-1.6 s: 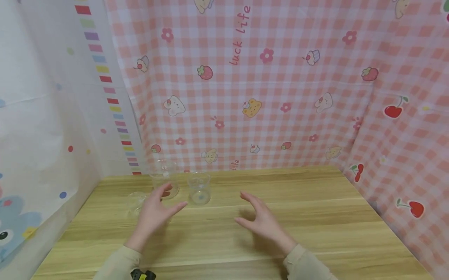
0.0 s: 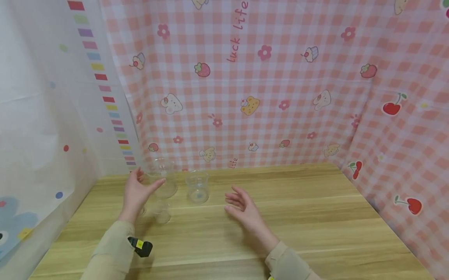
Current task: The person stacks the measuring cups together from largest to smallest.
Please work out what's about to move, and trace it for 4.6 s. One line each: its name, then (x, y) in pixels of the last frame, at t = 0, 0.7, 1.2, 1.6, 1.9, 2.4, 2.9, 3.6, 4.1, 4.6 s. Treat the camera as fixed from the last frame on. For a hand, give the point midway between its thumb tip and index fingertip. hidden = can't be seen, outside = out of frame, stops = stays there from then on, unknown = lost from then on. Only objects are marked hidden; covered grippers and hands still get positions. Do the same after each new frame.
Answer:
large clear measuring cup: (163, 177) (163, 177) (163, 177) (163, 177) (163, 176) (163, 177) (162, 174) (160, 169) (166, 175) (181, 185)
left hand: (154, 171) (158, 167) (161, 167) (161, 166) (160, 166) (161, 167) (159, 165) (156, 157) (165, 162) (179, 172)
right hand: (228, 194) (225, 195) (221, 193) (219, 189) (218, 188) (214, 183) (211, 179) (207, 176) (203, 178) (201, 181)

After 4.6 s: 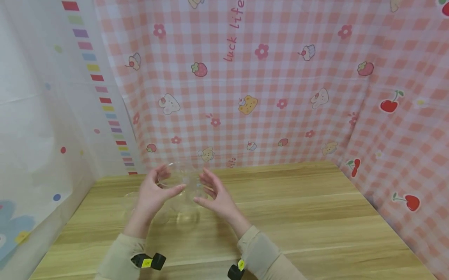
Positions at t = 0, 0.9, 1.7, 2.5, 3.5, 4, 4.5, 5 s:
large clear measuring cup: (179, 185) (199, 194) (214, 199) (223, 200) (225, 201) stops
left hand: (177, 172) (196, 181) (211, 187) (221, 189) (223, 189) (219, 190) (212, 193) (205, 191)
right hand: (200, 181) (204, 186) (217, 190) (228, 192) (230, 192) stops

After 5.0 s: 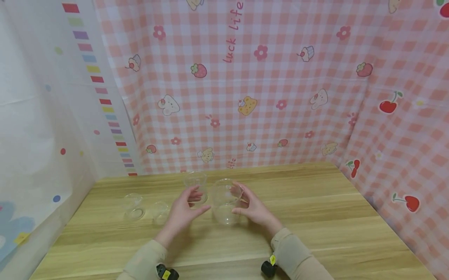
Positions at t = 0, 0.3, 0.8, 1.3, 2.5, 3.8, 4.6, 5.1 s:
medium clear measuring cup: (196, 185) (196, 185) (196, 185) (196, 185) (196, 185) (196, 188) (195, 183) (195, 175)
left hand: (204, 192) (199, 190) (192, 182) (192, 173) (203, 173) (202, 176) (201, 172) (198, 165)

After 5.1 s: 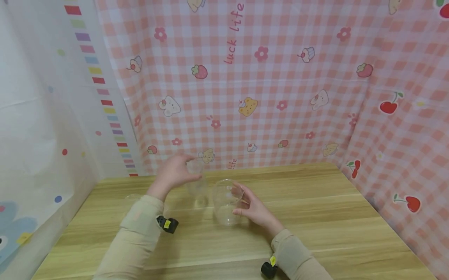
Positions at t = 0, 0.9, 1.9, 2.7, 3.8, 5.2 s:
medium clear measuring cup: (196, 176) (198, 167) (216, 170) (225, 182) (226, 196) (228, 204)
left hand: (199, 166) (201, 156) (219, 157) (226, 168) (232, 183) (234, 188)

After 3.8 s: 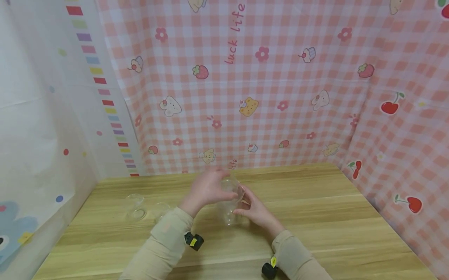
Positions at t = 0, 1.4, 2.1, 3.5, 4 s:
medium clear measuring cup: (227, 196) (228, 204) stops

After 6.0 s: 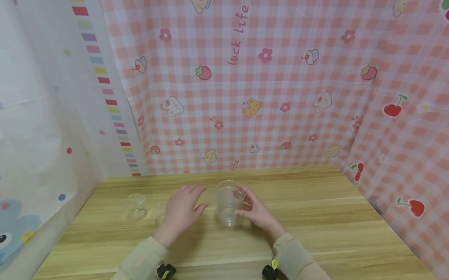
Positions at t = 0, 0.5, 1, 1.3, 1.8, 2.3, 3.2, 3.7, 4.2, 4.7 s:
left hand: (207, 194) (195, 197) (179, 195) (168, 193) (157, 190) (152, 189) (147, 194) (146, 195) (145, 197) (143, 193)

